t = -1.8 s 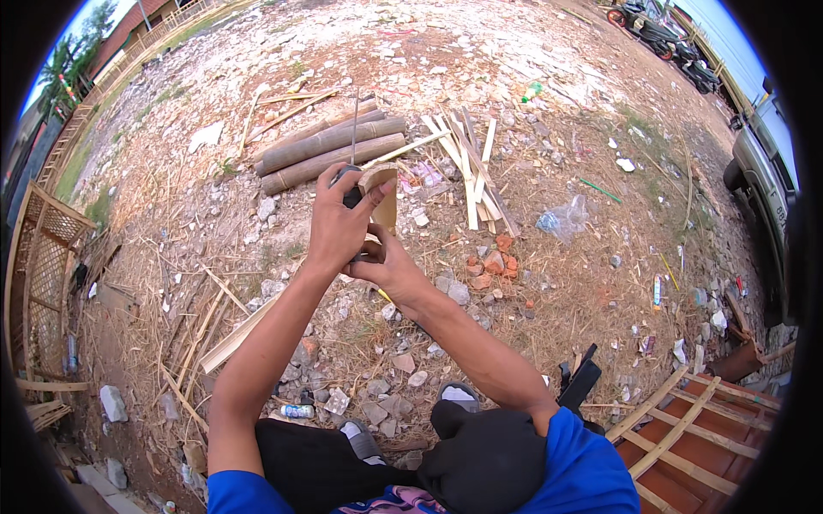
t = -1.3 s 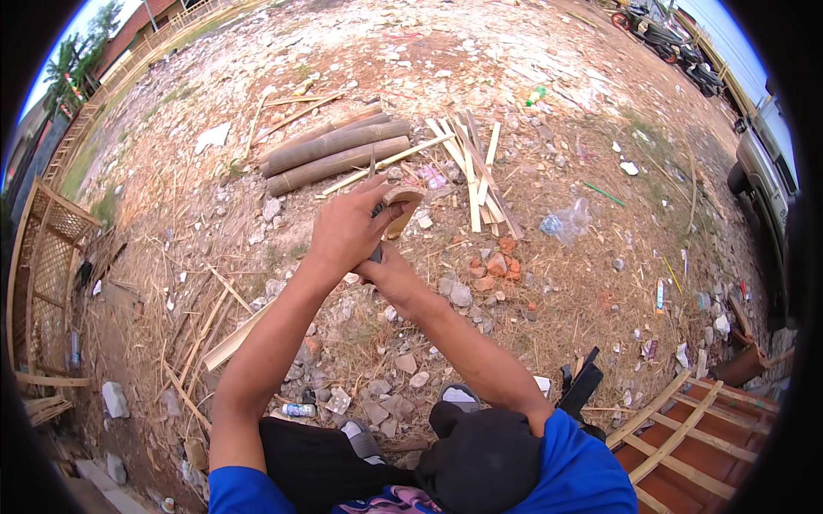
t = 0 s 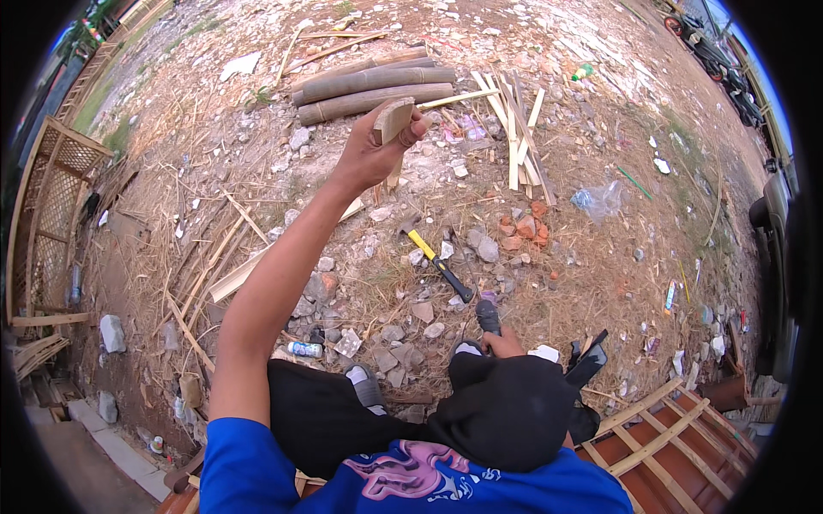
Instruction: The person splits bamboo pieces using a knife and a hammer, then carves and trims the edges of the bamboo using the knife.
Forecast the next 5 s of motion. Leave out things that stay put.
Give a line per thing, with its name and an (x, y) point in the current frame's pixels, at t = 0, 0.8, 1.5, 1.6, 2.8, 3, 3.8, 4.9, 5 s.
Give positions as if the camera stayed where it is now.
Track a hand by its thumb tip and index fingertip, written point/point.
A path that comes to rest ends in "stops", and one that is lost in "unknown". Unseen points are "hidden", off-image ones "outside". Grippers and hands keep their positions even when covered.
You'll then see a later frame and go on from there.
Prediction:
machete with black wrapped handle: (489, 315) (480, 133) (453, 143) (450, 143) (647, 196) (598, 195) (655, 200) (530, 136) (531, 132)
short split bamboo piece: (393, 135) (426, 120) (421, 128) (418, 127) (574, 160) (541, 195) (577, 173) (477, 138) (479, 133)
left hand: (438, 129)/(426, 126) (460, 130)/(451, 127) (456, 141)/(445, 131) (453, 143)/(442, 133) (600, 182)/(584, 183) (578, 203)/(566, 207) (599, 191)/(584, 196) (506, 148)/(495, 152) (510, 136)/(498, 144)
right hand: (485, 332)/(487, 337) (478, 267)/(483, 243) (459, 262)/(459, 237) (458, 262)/(458, 237) (591, 319)/(605, 296) (567, 324)/(579, 301) (589, 332)/(602, 315) (513, 246)/(518, 251) (518, 244)/(521, 244)

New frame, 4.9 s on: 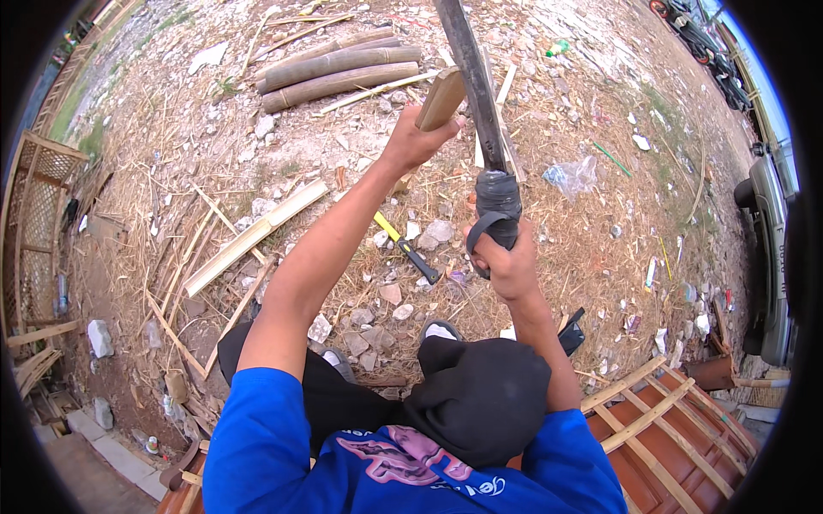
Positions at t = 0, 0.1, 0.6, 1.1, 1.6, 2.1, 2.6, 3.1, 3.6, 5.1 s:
machete with black wrapped handle: (484, 113) (483, 109) (453, 111) (599, 92) (485, 120) (481, 125) (498, 135) (488, 140) (522, 114) (521, 170)
short split bamboo piece: (432, 118) (433, 113) (424, 130) (483, 69) (448, 131) (445, 134) (451, 141) (445, 143) (469, 133) (466, 165)
left hand: (463, 127)/(453, 131) (466, 114)/(454, 123) (452, 153)/(445, 128) (501, 93)/(488, 90) (474, 150)/(465, 138) (471, 142)/(459, 148) (473, 148)/(457, 159) (470, 150)/(459, 157) (482, 169)/(473, 153) (485, 171)/(482, 169)
right hand: (468, 229)/(474, 234) (472, 227)/(476, 227) (455, 222)/(458, 215) (520, 214)/(537, 208) (466, 225)/(473, 228) (476, 242)/(483, 233) (506, 247)/(510, 236) (493, 265)/(495, 259) (505, 230)/(514, 224) (523, 302)/(525, 297)

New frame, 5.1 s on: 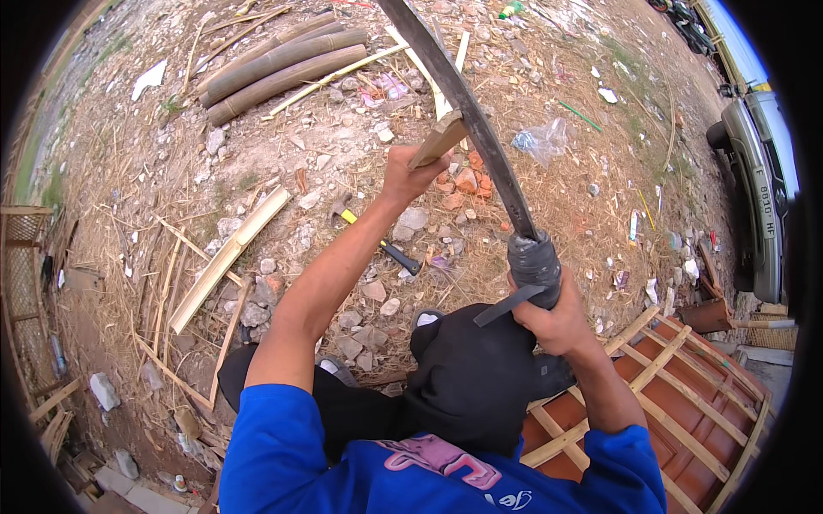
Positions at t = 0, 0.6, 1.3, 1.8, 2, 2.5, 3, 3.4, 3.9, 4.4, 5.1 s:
machete with black wrapped handle: (492, 157) (638, 131) (475, 123) (484, 121) (481, 127) (555, 111) (514, 114) (500, 101) (492, 98) (463, 87) (457, 90)
short split bamboo piece: (430, 150) (473, 81) (427, 124) (425, 126) (428, 125) (464, 103) (454, 122) (447, 132) (439, 136) (437, 106) (432, 115)
left hand: (451, 155)/(447, 153) (477, 114)/(468, 114) (447, 142)/(434, 152) (445, 141)/(434, 152) (443, 138)/(435, 149) (463, 133)/(456, 137) (420, 178)/(398, 112) (125, 333)/(194, 22) (164, 191)/(286, 59) (316, 166)/(401, 128) (320, 208)/(412, 140)
right hand: (512, 299)/(513, 292) (544, 290)/(558, 262) (474, 258)/(478, 243) (498, 245)/(500, 220) (484, 254)/(487, 240) (516, 257)/(526, 240) (494, 240)/(499, 230) (483, 233)/(490, 224) (470, 233)/(475, 226) (411, 225)/(439, 152) (396, 230)/(444, 152)

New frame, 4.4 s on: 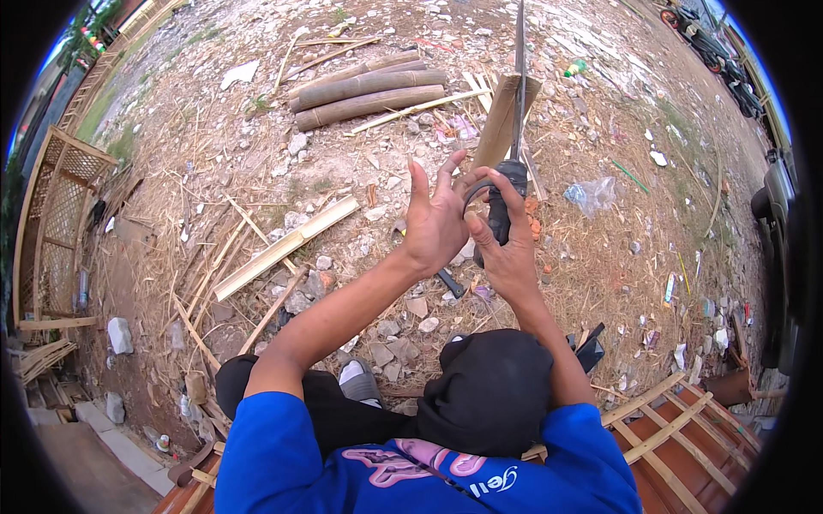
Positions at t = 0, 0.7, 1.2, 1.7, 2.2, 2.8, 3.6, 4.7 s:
machete with black wrapped handle: (518, 122) (513, 122) (517, 118) (521, 145) (524, 152) (504, 163) (551, 221) (501, 157)
short split bamboo piece: (498, 135) (493, 140) (499, 127) (496, 154) (493, 160) (477, 171) (510, 219) (479, 168)
left hand: (401, 161)/(468, 152) (402, 185)/(476, 160) (416, 171)/(468, 153) (507, 175)/(483, 132) (515, 176)/(508, 172) (503, 182)/(492, 176) (524, 215)/(522, 205) (535, 39)/(532, 29)
right hand: (466, 225)/(496, 173) (453, 224)/(499, 171) (476, 213)/(505, 172) (496, 257)/(513, 230) (511, 259)/(524, 233) (513, 273)/(527, 238) (548, 341)/(560, 314) (547, 275)/(548, 247)

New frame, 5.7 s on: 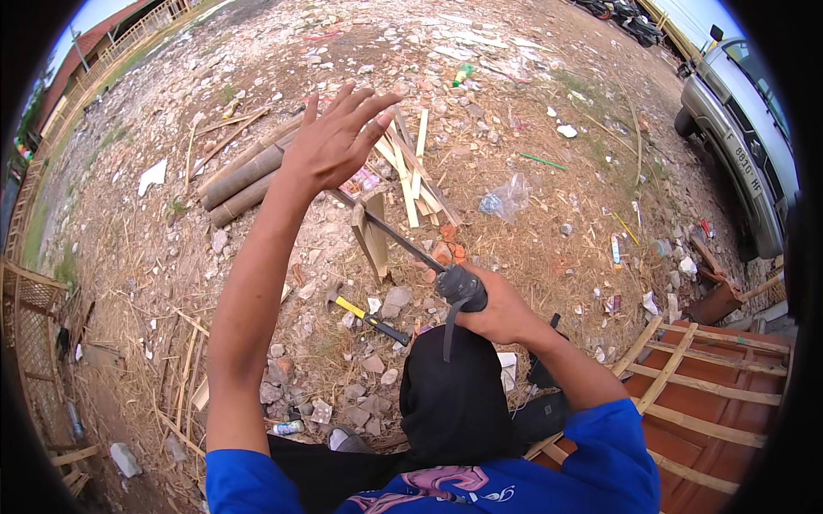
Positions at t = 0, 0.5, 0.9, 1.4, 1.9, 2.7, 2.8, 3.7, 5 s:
short split bamboo piece: (373, 240) (368, 241) (372, 236) (373, 249) (395, 238) (386, 237) (382, 236) (402, 234) (385, 226)
left hand: (390, 125)/(392, 102) (375, 129)/(378, 107) (377, 131)/(380, 113) (378, 113)/(384, 84) (402, 74)/(407, 49) (394, 123)/(397, 98) (384, 145)/(387, 123) (427, 112)/(432, 84) (393, 155)/(399, 126)
right hand: (456, 324)/(450, 293) (454, 323)/(447, 292) (460, 324)/(452, 293) (459, 323)/(449, 291) (466, 317)/(458, 290) (473, 321)/(464, 298) (471, 324)/(462, 299) (472, 319)/(465, 298) (453, 321)/(447, 297)

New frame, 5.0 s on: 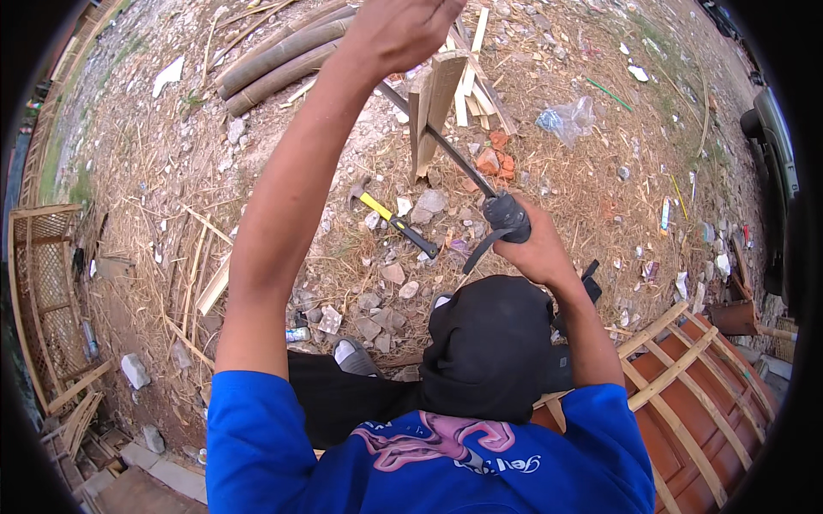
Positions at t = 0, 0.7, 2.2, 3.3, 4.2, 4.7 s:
machete with black wrapped handle: (447, 148) (449, 146) (437, 168) (444, 184) (484, 6) (392, 98)
short split bamboo piece: (431, 116) (430, 102) (416, 118) (438, 117) (383, 22) (373, 58)
left hand: (451, 33)/(462, 2) (446, 80)/(451, 36) (400, 25)/(424, 26) (449, 135)/(470, 98) (334, 408)/(335, 362) (342, 383)/(336, 345)
right hand: (497, 245)/(493, 213) (490, 238)/(488, 213) (469, 242)/(471, 223) (471, 255)/(474, 231) (486, 96)/(501, 74) (416, 158)/(424, 143)

